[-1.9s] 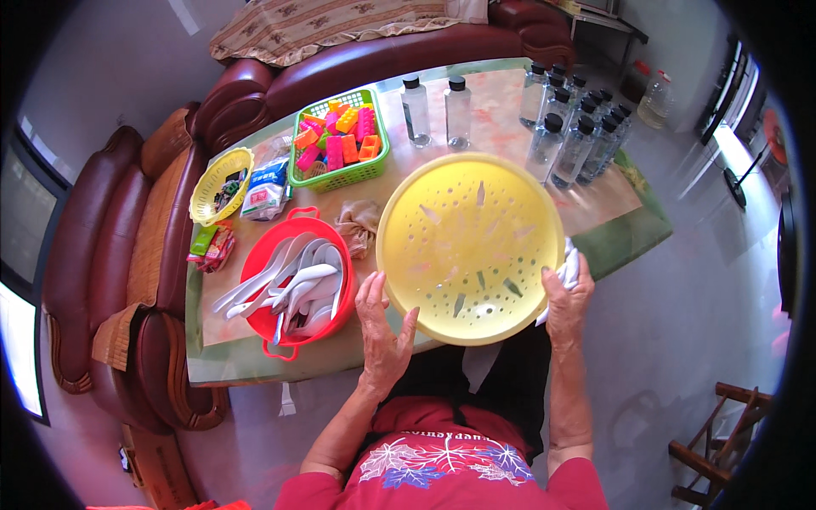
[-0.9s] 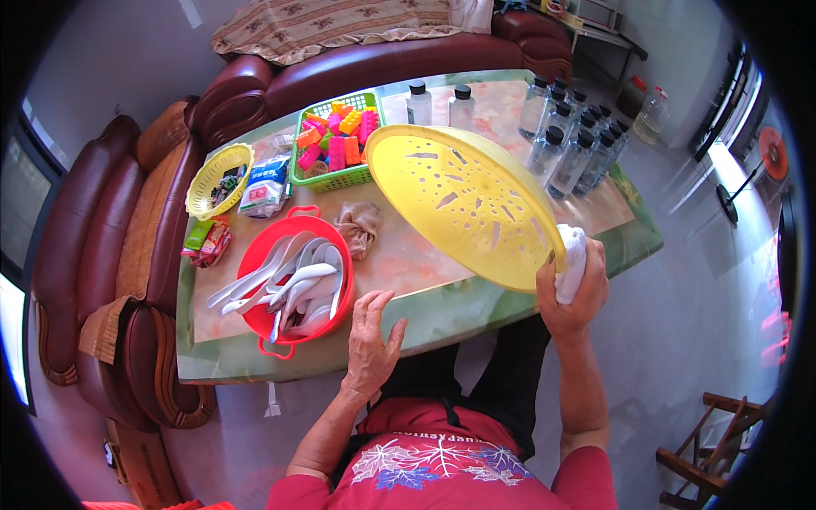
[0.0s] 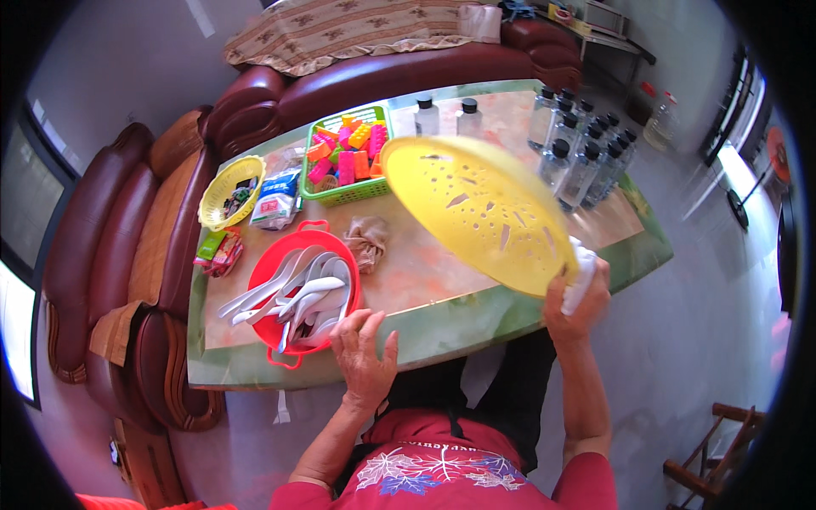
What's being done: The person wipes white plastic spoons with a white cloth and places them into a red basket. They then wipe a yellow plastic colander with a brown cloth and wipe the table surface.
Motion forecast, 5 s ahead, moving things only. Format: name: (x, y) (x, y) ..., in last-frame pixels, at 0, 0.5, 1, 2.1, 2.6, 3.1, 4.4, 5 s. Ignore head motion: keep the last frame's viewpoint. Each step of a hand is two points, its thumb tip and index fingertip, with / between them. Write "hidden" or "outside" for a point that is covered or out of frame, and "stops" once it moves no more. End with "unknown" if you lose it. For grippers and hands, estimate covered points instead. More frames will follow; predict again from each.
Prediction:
large yellow plastic colander: (479, 214) (486, 222) (478, 230) (391, 218) (325, 211) (287, 214) (412, 249) (427, 252)
white cloth: (580, 274) (578, 284) (565, 274) (536, 242) (562, 241) (558, 247) stops
red basket with white spoons: (303, 292) (306, 285) (272, 284) stops
brown cloth: (366, 242) (366, 242) (366, 242) (366, 242) (366, 242) (366, 242) (437, 209) (357, 223)
left hand: (391, 333)/(381, 310) (350, 324)/(349, 312) (306, 311)/(289, 293) (368, 288)/(354, 261) (323, 291)/(298, 265) (295, 290)/(271, 265) (388, 310)/(381, 288) (402, 328)/(389, 289)
right hand: (559, 267)/(586, 250) (561, 279)/(581, 260) (557, 267)/(577, 253) (518, 253)/(524, 228) (555, 249)/(560, 223) (384, 266)/(380, 217) (448, 234)/(446, 197) (383, 235)/(365, 202)

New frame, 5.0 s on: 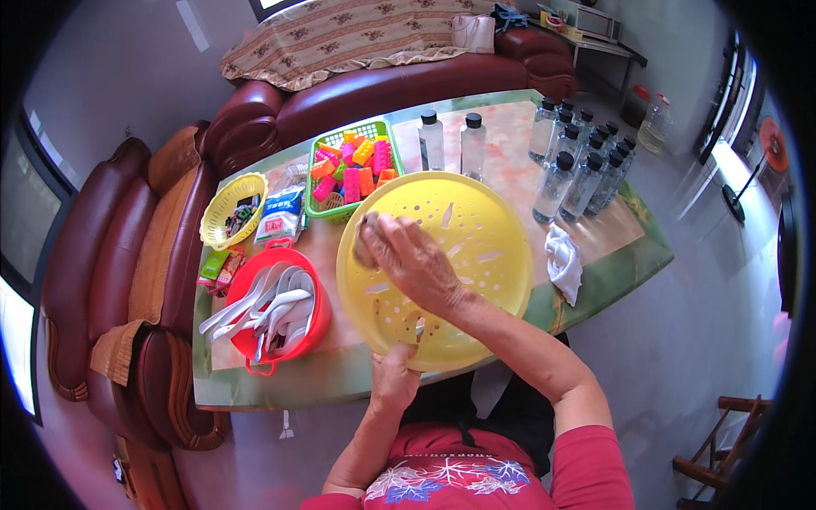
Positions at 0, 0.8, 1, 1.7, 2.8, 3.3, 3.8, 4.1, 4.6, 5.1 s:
large yellow plastic colander: (435, 270) (430, 279) (413, 275) (424, 267) (416, 257) (427, 258) (430, 259) (451, 244) (457, 291) (408, 296)
brown cloth: (367, 245) (370, 222) (442, 201) (370, 265) (446, 335) (483, 339) (546, 312) (471, 310) (495, 196) (456, 271)
left hand: (414, 346)/(398, 308) (400, 351)/(395, 321) (393, 346)/(378, 315) (383, 324)/(380, 303) (378, 319)/(366, 300) (374, 300)/(356, 277) (458, 332)/(457, 316) (450, 329)/(447, 312) (445, 374)/(447, 360) (410, 368)/(402, 354)
right hand: (392, 255)/(374, 223) (389, 236)/(363, 203) (457, 212)/(452, 175) (387, 287)/(366, 248) (454, 356)/(438, 325) (488, 333)/(484, 319) (517, 308)/(533, 272) (440, 326)/(469, 272) (493, 192)/(481, 184) (431, 286)/(438, 244)

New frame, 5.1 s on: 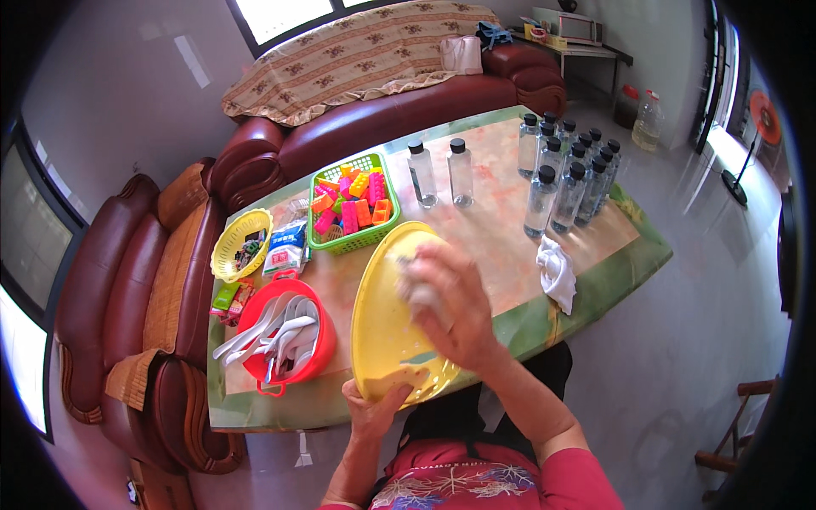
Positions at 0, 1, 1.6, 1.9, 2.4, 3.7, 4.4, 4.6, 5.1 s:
large yellow plastic colander: (402, 316) (430, 343) (403, 315) (413, 301) (429, 312) (437, 290) (268, 314) stops
brown cloth: (421, 288) (430, 260) (497, 297) (471, 321) (433, 292) hidden (487, 340) (532, 321) (445, 343)
left hand: (406, 382)/(398, 369) (409, 397)/(403, 376) (361, 350)/(358, 330) (407, 346)/(402, 329) (440, 347)/(447, 335) (486, 375)/(477, 361) (312, 343)/(303, 336) (310, 343)/(293, 318) (465, 359)/(446, 322)
right hand: (414, 304)/(418, 266) (420, 267)/(414, 245) (490, 308)/(492, 286) (465, 332)/(468, 302) (423, 298)/(410, 269) (502, 311)/(496, 294) (493, 339)/(486, 321) (536, 316)/(528, 302) (468, 335)/(455, 319)

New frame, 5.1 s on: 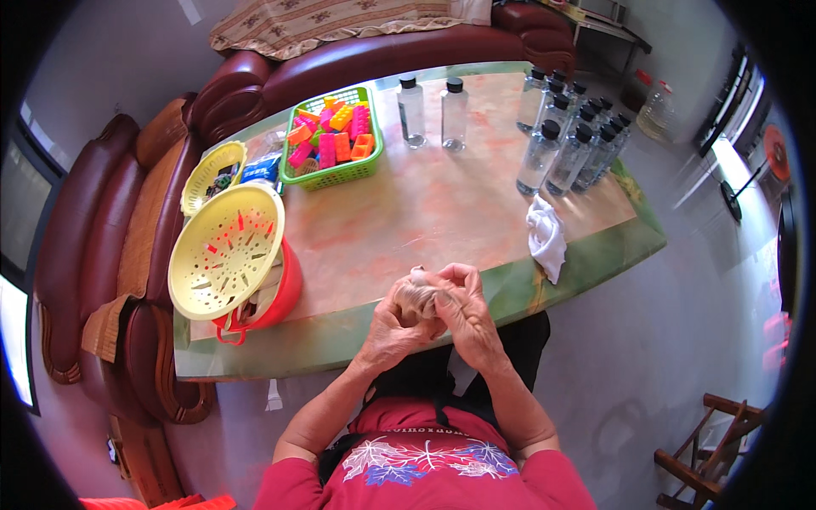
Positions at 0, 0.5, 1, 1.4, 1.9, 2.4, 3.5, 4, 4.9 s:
white cloth: (546, 236) (546, 236) (585, 212) (606, 227) stops
brown cloth: (418, 298) (468, 272) (456, 275) (438, 267) (450, 238) (445, 254) (438, 260) (431, 302) (423, 203)
left hand: (438, 319)/(422, 274) (448, 271)/(436, 253) (427, 272)/(420, 259) (402, 253)/(400, 254) (374, 232)/(360, 225) (378, 321)/(367, 305) (383, 333)/(367, 313) (384, 337)/(364, 313) (387, 345)/(366, 316)
right hand: (444, 293)/(431, 273) (505, 262)/(495, 255) (569, 238)/(570, 222) (471, 271)/(469, 261) (494, 222)/(503, 199) (417, 283)/(412, 249) (438, 289)/(415, 270) (412, 347)/(403, 312) (386, 215)/(393, 189)

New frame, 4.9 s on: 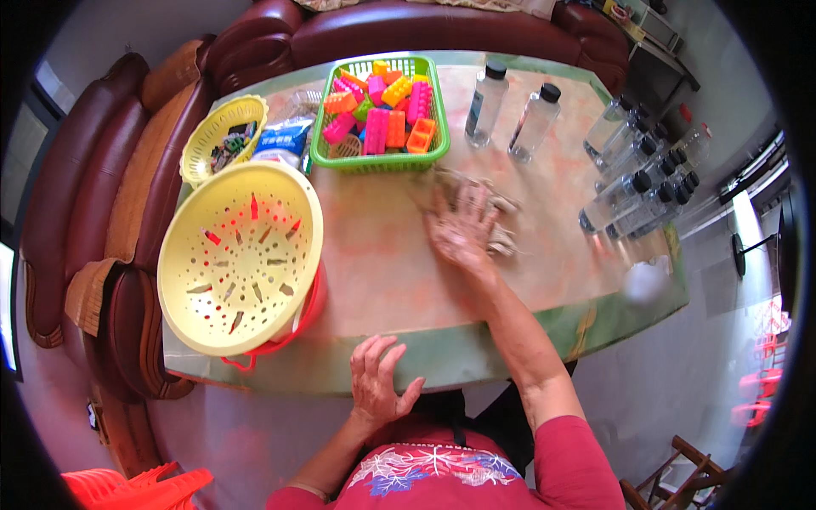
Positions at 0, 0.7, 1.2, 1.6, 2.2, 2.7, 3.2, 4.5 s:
brown cloth: (474, 212) (484, 345) (548, 355) (533, 319) (543, 219) (383, 205) (350, 288) (562, 353)
left hand: (418, 376)/(401, 346) (414, 365)/(394, 338) (414, 364)/(404, 350) (416, 364)/(405, 354) (421, 372)/(409, 360) (428, 378)/(415, 362) (429, 391)/(395, 364) (424, 384)/(424, 334)
right hand: (429, 217)/(441, 187) (491, 387)/(475, 388) (564, 372)/(552, 373) (540, 315)/(554, 281) (526, 230)/(557, 204) (372, 225)/(383, 184) (368, 312)/(344, 274) (575, 342)/(577, 332)

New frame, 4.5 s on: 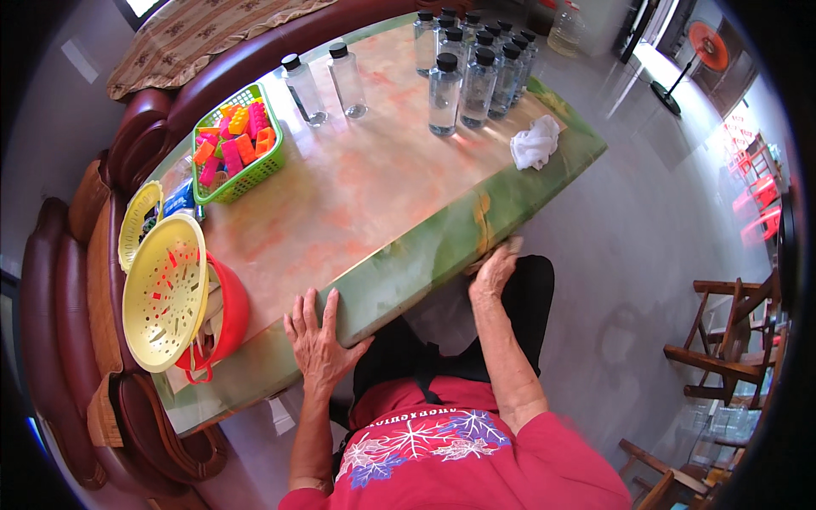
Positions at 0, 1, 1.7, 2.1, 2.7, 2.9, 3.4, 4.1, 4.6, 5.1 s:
brown cloth: (495, 255) hidden (388, 276) (284, 326) (317, 307) (383, 215) (474, 208) (372, 158) (263, 222) (264, 221)
left hand: (367, 339)/(334, 293) (366, 337)/(332, 293) (293, 378)/(269, 369) (283, 387)/(260, 381) (299, 368)/(294, 364) (311, 360)/(306, 357) (321, 355)/(314, 351) (304, 346)/(296, 339) (319, 348)/(302, 340) (322, 351)/(301, 340)
right hand: (498, 238)/(500, 229) (412, 279)/(403, 279) (393, 300)/(391, 267) (293, 342)/(271, 319) (323, 319)/(303, 308) (387, 231)/(375, 207) (465, 232)/(476, 203) (369, 181)/(369, 152) (268, 230)/(259, 208) (268, 228)/(260, 215)

